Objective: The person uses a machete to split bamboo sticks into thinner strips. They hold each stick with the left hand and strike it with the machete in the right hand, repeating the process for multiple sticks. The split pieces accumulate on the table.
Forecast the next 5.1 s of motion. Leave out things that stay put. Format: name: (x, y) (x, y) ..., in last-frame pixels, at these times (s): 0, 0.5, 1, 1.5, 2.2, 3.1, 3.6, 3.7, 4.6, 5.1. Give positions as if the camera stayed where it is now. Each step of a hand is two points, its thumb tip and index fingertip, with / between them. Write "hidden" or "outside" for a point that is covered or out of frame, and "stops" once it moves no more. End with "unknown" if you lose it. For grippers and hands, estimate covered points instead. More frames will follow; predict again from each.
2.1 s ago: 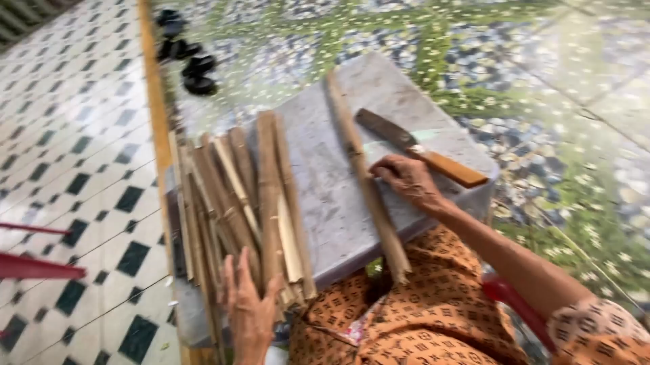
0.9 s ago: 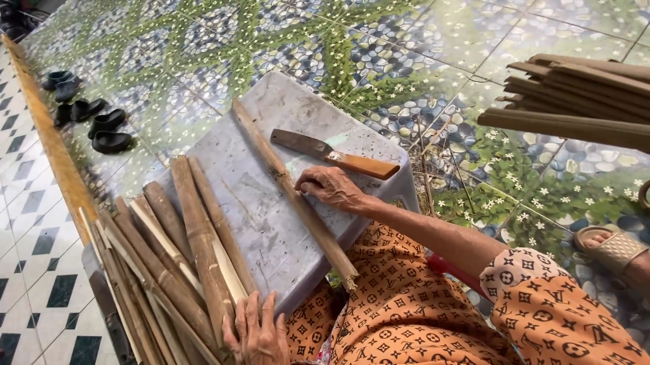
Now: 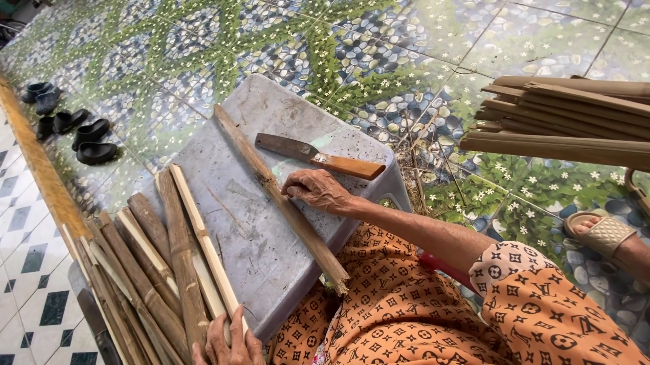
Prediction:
left hand: (250, 337)/(242, 308) (251, 336)/(245, 306) (248, 337)/(246, 305) (247, 338)/(246, 306) (250, 339)/(246, 307) (254, 338)/(247, 306) (256, 325)/(245, 305) (256, 327)/(242, 304) (249, 331)/(234, 308) (249, 331)/(235, 309)

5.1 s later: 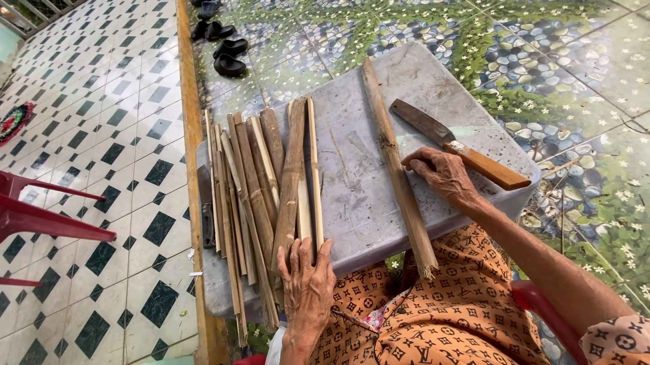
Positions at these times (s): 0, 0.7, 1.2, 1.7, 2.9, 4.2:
long bamboo stick with pointed tip: (394, 160) (394, 160) (394, 160) (394, 160) (394, 160) (391, 176)
narrow bamboo strip: (316, 174) (316, 176) (315, 176) (315, 176) (315, 176) (328, 181)
left hand: (327, 265)/(327, 240) (329, 268)/(329, 243) (327, 270)/(328, 243) (328, 269)/(328, 241) (326, 271)/(330, 243) (399, 274)/(410, 274)
right hand: (411, 162)/(402, 165) (413, 162)/(404, 162) (412, 161)/(404, 164) (413, 161)/(405, 164) (414, 161)/(408, 163) (443, 170)/(452, 140)

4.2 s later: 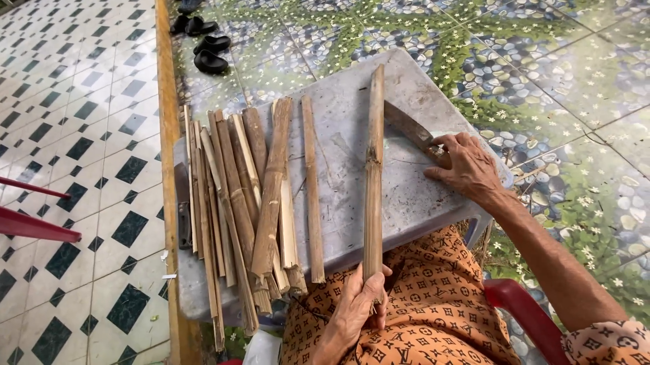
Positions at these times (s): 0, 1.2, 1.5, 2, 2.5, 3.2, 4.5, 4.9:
machete with wooden handle: (435, 148) (465, 203) (477, 202) (470, 202) (485, 189) (462, 208) (465, 211) (463, 204)
long bamboo stick with pointed tip: (374, 177) (426, 195) (426, 191) (423, 192) (423, 192) (422, 201) stops
left hand: (381, 273)/(391, 273) (365, 285)/(366, 266) (367, 278)/(370, 266) (364, 278)/(372, 280) (361, 280)/(369, 288) (361, 286)/(367, 277) (362, 285)/(369, 286) (366, 282)/(373, 285)
right hand: (424, 173)/(433, 144) (482, 217)/(465, 192) (489, 222)/(486, 225) (482, 218)/(475, 232) (494, 203)/(486, 216) (481, 223)/(476, 242) (480, 229)/(480, 248) (481, 220)/(476, 236)

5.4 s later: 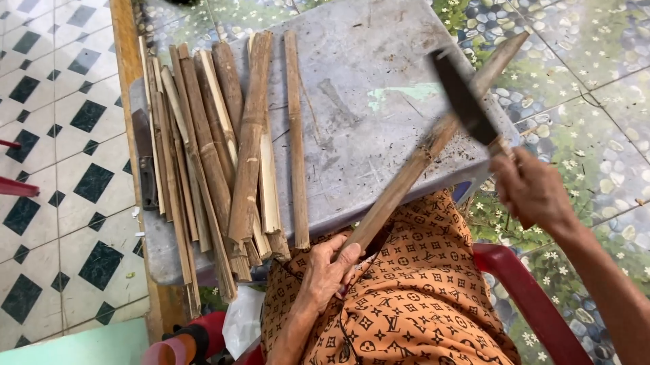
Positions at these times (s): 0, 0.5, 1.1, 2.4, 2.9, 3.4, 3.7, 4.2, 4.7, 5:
machete with wooden handle: (493, 142) (461, 169) (465, 161) (460, 168) (517, 130) (494, 141) (492, 142) (459, 170) (493, 158) (505, 148)
long bamboo stick with pointed tip: (427, 152) (421, 161) (423, 155) (423, 160) (427, 157) (426, 154) (425, 155) (424, 158) (438, 158) (445, 162)
left hand: (357, 249)/(362, 245) (354, 248)/(361, 247) (359, 248)/(364, 252) (356, 250)/(361, 252) (357, 251)/(363, 254) (358, 247)/(364, 253) (358, 251)/(363, 256) (360, 250)/(364, 251) (355, 247)/(347, 238) (354, 249)/(344, 231)
right hand: (501, 163)/(496, 172) (474, 190)/(469, 209) (479, 180)/(477, 187) (472, 187)/(465, 204) (520, 150)/(512, 166) (500, 161)/(494, 192) (502, 160)/(492, 187) (472, 196)/(482, 197) (497, 179)/(492, 191) (509, 170)/(498, 177)

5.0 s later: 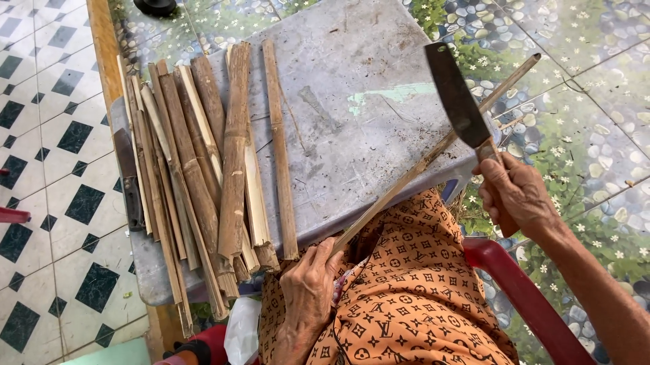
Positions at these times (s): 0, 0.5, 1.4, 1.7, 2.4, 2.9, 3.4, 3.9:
machete with wooden handle: (482, 144) (497, 153) (504, 139) (488, 146) (470, 152) (474, 153) (480, 149) (503, 118)
left hand: (342, 255)/(330, 237) (340, 254)/(332, 238) (342, 257)/(333, 234) (340, 264)/(340, 254) (353, 265)/(345, 236) (356, 267)/(345, 236) (361, 268)/(346, 237) (347, 267)/(344, 237)
right hand: (488, 166)/(478, 173) (506, 174)/(499, 192) (514, 164)/(515, 152) (492, 168)/(514, 157) (490, 174)/(497, 173) (487, 169)/(499, 173) (493, 158)/(506, 162) (516, 126)/(530, 137)

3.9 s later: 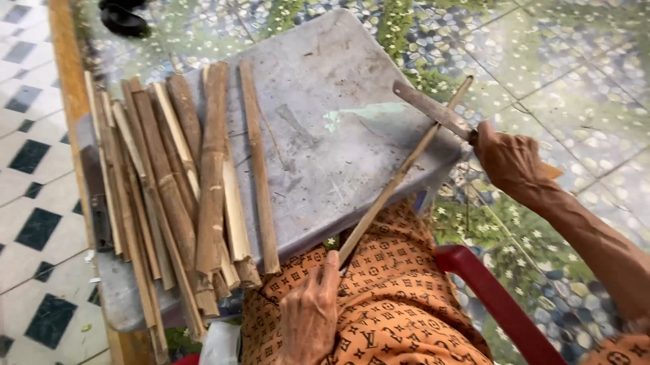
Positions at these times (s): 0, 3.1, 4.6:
machete with wooden handle: (465, 132) (418, 154) (419, 156)
long bamboo stick with pointed tip: (404, 169) (346, 118) (346, 118)
wide brown bamboo piece: (212, 163) (220, 162) (243, 166)
left hand: (333, 276)/(328, 246) (228, 243)/(218, 215) (176, 235)/(158, 208)
right hand: (476, 138)/(489, 147) (413, 174)/(414, 179) (410, 174)/(412, 175)

